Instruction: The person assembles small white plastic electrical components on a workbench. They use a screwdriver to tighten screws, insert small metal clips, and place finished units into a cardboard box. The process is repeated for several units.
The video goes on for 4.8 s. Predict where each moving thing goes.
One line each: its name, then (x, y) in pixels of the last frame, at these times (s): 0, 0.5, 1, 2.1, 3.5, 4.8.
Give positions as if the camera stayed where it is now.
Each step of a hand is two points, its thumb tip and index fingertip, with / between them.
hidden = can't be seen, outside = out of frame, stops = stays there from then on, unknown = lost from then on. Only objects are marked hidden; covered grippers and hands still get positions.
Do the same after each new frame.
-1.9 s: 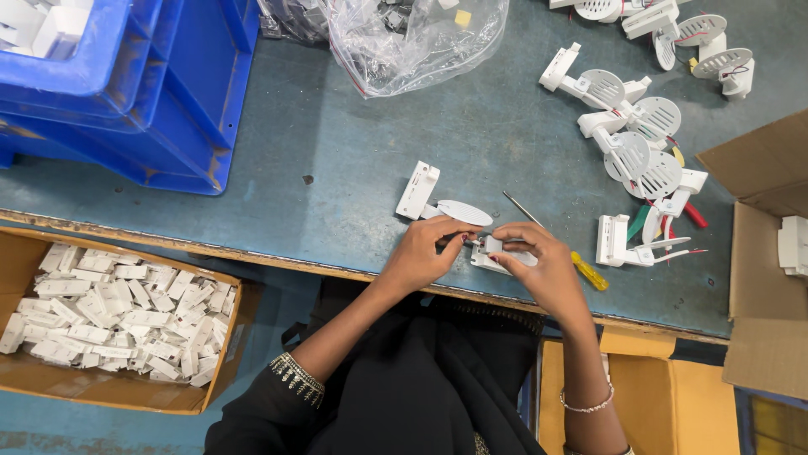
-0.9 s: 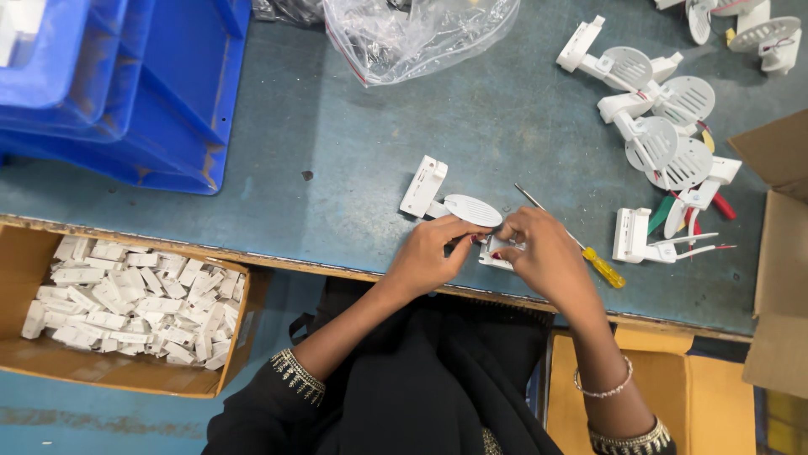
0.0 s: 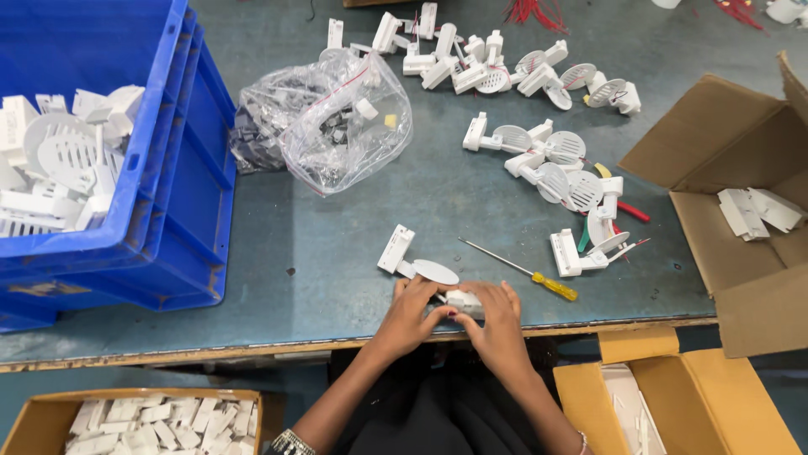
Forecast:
white track-light mount with slotted disc: (414, 263) (415, 262) (413, 261) (16, 55) hidden hidden
white rectangular LED driver: (776, 209) (776, 209) (776, 209) hidden (771, 193) (676, 224)
white rectangular LED driver: (742, 214) (742, 214) (742, 214) hidden (745, 191) (657, 227)
left hand: (452, 309)/(452, 287) (451, 311)/(452, 294) (442, 309)/(452, 289) (76, 73)/(74, 69) (373, 291)/(374, 281) (385, 294)/(388, 286)
right hand: (456, 315)/(463, 288) (455, 312)/(465, 297) (461, 315)/(463, 292) (478, 285)/(482, 283) (727, 197)/(780, 201) (653, 240)/(679, 227)

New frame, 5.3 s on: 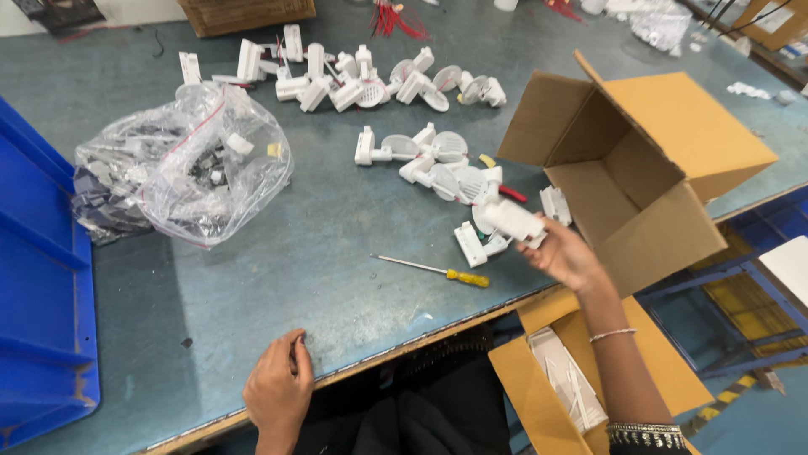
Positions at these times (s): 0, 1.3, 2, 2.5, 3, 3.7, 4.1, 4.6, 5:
white track-light mount with slotted disc: (481, 245) (487, 240) (376, 313) (331, 306) (336, 287) (319, 291) (334, 282) (331, 284) (328, 290)
white rectangular LED driver: (515, 222) (424, 307) stops
left hand: (298, 343)/(299, 334) (300, 342)/(301, 334) (341, 345)/(313, 297) (307, 302)/(290, 292) (327, 256)/(299, 259) (357, 323)/(364, 298) (362, 325)/(364, 316) (357, 327)/(359, 322) (351, 333)/(351, 330)
right hand: (544, 219)/(527, 225) (493, 260)/(495, 236) (394, 306)/(384, 307) (374, 340)/(371, 324) (377, 319)/(374, 318) (380, 309)/(379, 312) (378, 318)/(375, 324) (373, 324)/(372, 319) (373, 327)/(373, 322)

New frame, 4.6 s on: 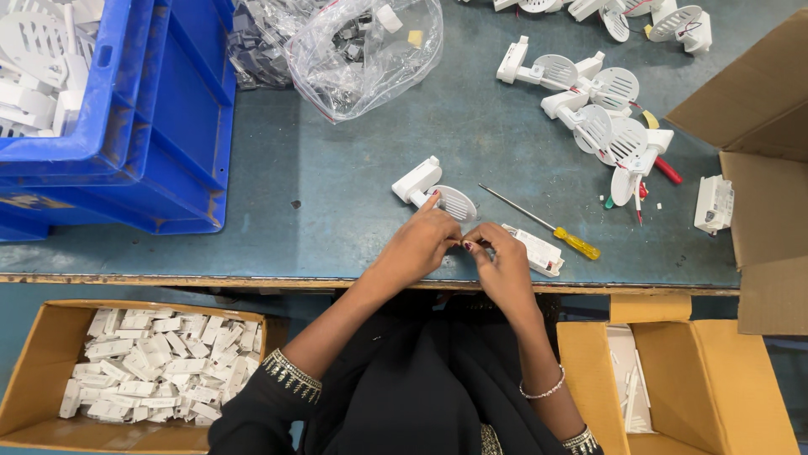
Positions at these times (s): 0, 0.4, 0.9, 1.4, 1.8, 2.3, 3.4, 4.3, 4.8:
yellow-handled screwdriver: (549, 227) (549, 227) (549, 227) (549, 227) (549, 227) (549, 227) (551, 225) (538, 278) (498, 251)
right hand: (469, 246)/(470, 241) (466, 249)/(469, 244) (477, 241)/(474, 241) (460, 252)/(457, 249) (467, 244)/(468, 240) (475, 249)/(478, 245) (568, 241)/(577, 230) (539, 249)/(537, 248) (470, 232)/(471, 230)

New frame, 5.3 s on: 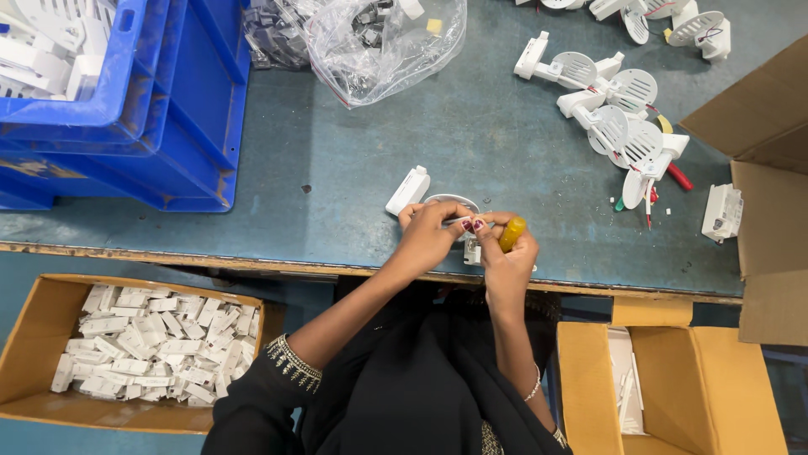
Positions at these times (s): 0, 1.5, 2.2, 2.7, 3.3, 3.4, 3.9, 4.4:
white track-light mount with slotted disc: (424, 200) (432, 196) (431, 198) (441, 203) stops
yellow-handled screwdriver: (508, 246) (500, 263) (625, 267) (566, 247) (553, 244) stops
left hand: (470, 225)/(471, 224) (472, 236)/(469, 225) (465, 236)/(473, 228) (464, 244)/(479, 236) (460, 242)/(479, 232) (460, 242)/(479, 232) (460, 246)/(478, 235) (465, 247)/(482, 235)
right hand: (479, 223)/(481, 219) (489, 228)/(492, 232) (775, 294)/(664, 301) (663, 246)/(607, 282) (642, 240)/(593, 275) (633, 237)/(588, 270) (636, 234)/(592, 268) (631, 230)/(588, 265)

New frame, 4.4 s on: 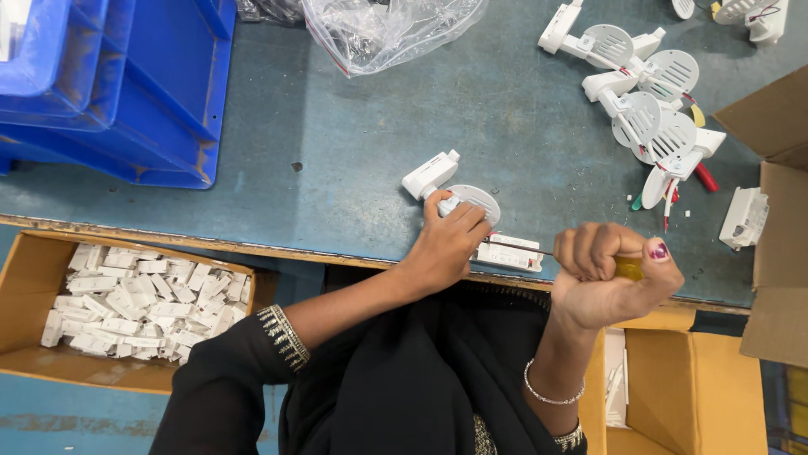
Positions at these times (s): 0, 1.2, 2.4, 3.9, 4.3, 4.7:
yellow-handled screwdriver: (576, 258) (576, 262) (604, 285) (567, 237) stops
right hand: (664, 249)/(606, 280) (659, 251)/(619, 284) (786, 348)/(670, 324) (676, 197)/(611, 252) (664, 196)/(603, 252) (666, 196)/(604, 252)

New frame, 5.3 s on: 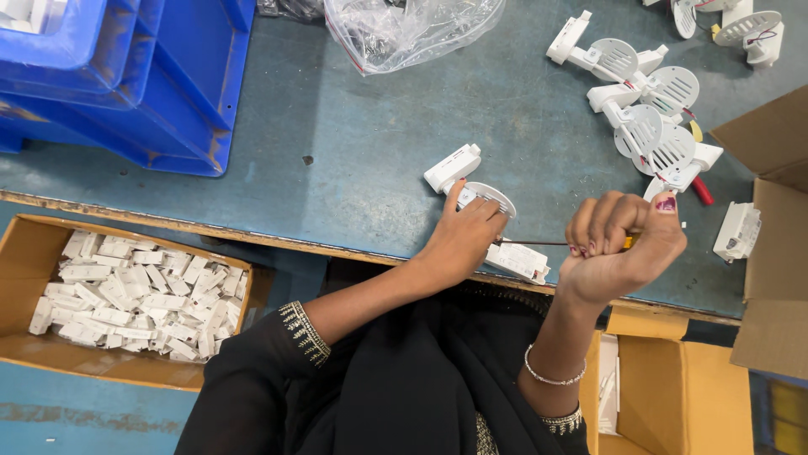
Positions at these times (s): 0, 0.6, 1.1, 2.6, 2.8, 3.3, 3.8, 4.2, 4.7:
white track-light mount with slotted disc: (465, 186) (465, 186) (467, 188) (478, 195) (478, 195) (478, 195) (478, 195) (467, 197) (469, 196)
yellow-handled screwdriver: (577, 244) (580, 242) (622, 255) stops
small grey terminal cover: hidden hidden hidden hidden hidden (536, 172) (508, 262) (505, 252) (506, 243)
left hand: (490, 233)/(501, 223) (479, 241)/(499, 221) (494, 237)/(500, 233) (474, 81)/(506, 59) (473, 33)/(490, 15) (515, 169)/(524, 157) (480, 271)/(502, 254) (470, 258)/(491, 240) (468, 258)/(485, 235)
right hand: (679, 206)/(617, 255) (675, 203)/(622, 248) (745, 246)/(677, 279) (530, 225)/(533, 229) (533, 225)/(537, 228) (543, 225)/(544, 227) (508, 275)/(510, 250) (501, 263)/(504, 239) (504, 259)/(508, 232)

